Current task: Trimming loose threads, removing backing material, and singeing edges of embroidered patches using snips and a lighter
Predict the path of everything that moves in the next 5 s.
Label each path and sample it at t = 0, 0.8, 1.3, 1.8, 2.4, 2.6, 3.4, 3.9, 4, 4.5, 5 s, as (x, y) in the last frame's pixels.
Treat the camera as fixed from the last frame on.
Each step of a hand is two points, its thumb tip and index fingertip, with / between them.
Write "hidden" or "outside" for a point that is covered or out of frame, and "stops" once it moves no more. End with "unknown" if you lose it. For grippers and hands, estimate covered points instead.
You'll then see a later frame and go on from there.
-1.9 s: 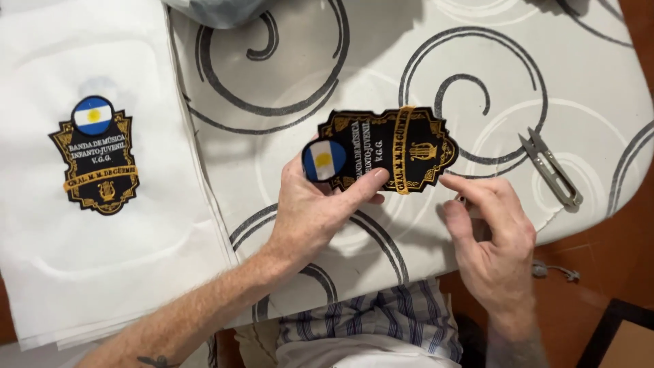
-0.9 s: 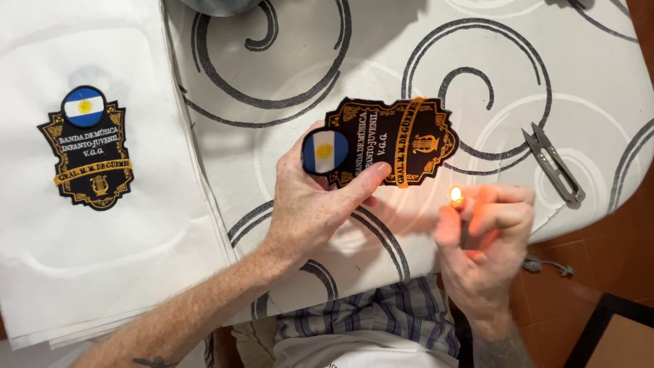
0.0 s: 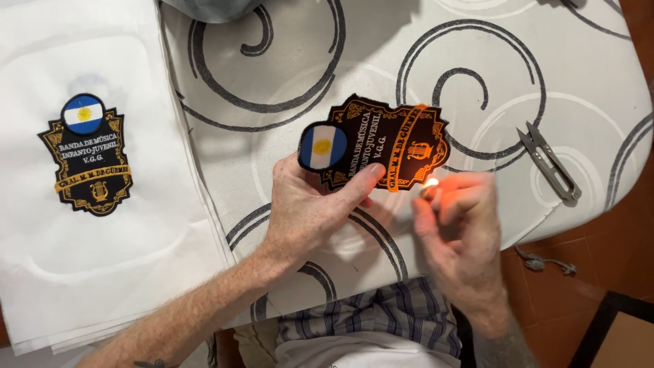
black and gold embroidered patch: (374, 144) (374, 141) (372, 143) (373, 152) (374, 149) (376, 150) (369, 154) stops
small white lighter: (435, 195) (442, 192) (451, 187) (455, 185) (444, 197) (428, 204) (411, 207) (404, 214) (403, 216) (419, 187) (415, 205)
left hand: (378, 173)/(367, 172) (370, 169)/(367, 164) (374, 164)/(370, 157) (374, 171)/(371, 155) (373, 168)/(369, 140) (371, 165)/(370, 143) (365, 162)/(367, 131) (365, 159)/(370, 133) (367, 160)/(372, 139) (368, 161)/(375, 138) (370, 165)/(369, 135)
right hand: (423, 202)/(439, 213) (429, 199)/(448, 213) (441, 193)/(464, 212) (442, 192)/(473, 209) (434, 202)/(453, 214) (418, 212)/(441, 223) (402, 218)/(421, 226) (391, 224)/(414, 236) (396, 228)/(417, 239) (408, 198)/(430, 210) (406, 215)/(426, 226)

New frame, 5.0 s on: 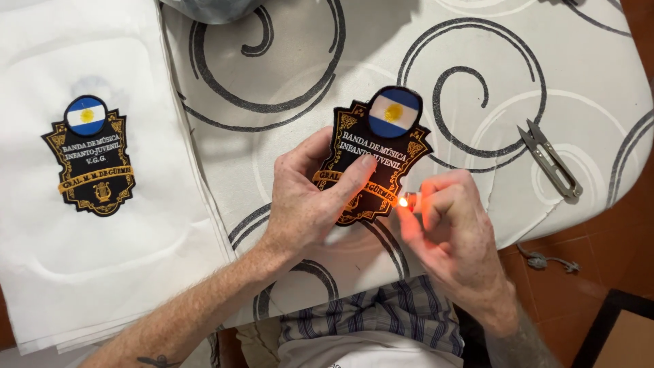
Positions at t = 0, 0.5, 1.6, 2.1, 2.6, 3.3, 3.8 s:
black and gold embroidered patch: (373, 155) (374, 158) (375, 157) (379, 161) (380, 163) (394, 160) (341, 127)
small white lighter: (416, 202) (445, 164) (446, 211) (435, 208) (444, 198) (510, 189) hidden
left hand: (372, 163)/(370, 133) (372, 163)/(374, 137) (371, 155)/(370, 148) (375, 160)/(366, 144) (373, 164)/(367, 142) (367, 155)/(358, 121) (381, 166)/(375, 152)
right hand: (407, 213)/(428, 223) (435, 172)/(458, 186) (432, 214)/(454, 222) (423, 214)/(446, 227) (430, 203)/(455, 215) (481, 171)/(475, 185) (458, 191)/(485, 180)

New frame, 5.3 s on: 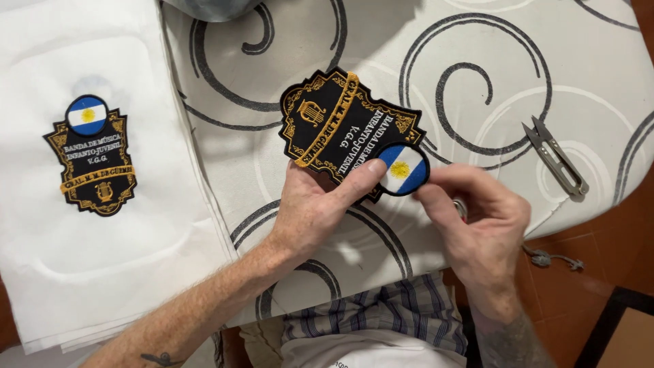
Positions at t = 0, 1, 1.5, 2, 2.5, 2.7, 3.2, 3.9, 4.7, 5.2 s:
black and gold embroidered patch: (353, 135) (363, 126) (372, 133) (382, 128) (386, 129) (389, 128) (399, 127) (406, 140) (409, 145) (431, 149)
small white lighter: (460, 209) (405, 217) (427, 213) (431, 200) (429, 201) (446, 192) (432, 202) (448, 182) (602, 130) (610, 122)
left hand: (378, 165)/(376, 133) (380, 166)/(375, 153) (385, 177)/(370, 136) (383, 168)/(379, 127) (387, 170)/(382, 137) (387, 169)/(384, 127) (386, 168)/(387, 145) (383, 168)/(379, 180) (382, 170)/(391, 163) (395, 165)/(406, 136)
right hand: (417, 192)/(421, 173) (392, 227)/(421, 229) (418, 220)/(439, 218) (415, 207)/(448, 218) (415, 207)/(442, 209) (431, 200)/(465, 204) (415, 212)/(448, 221) (430, 194)/(469, 203) (569, 130)/(629, 138) (633, 91)/(644, 72)

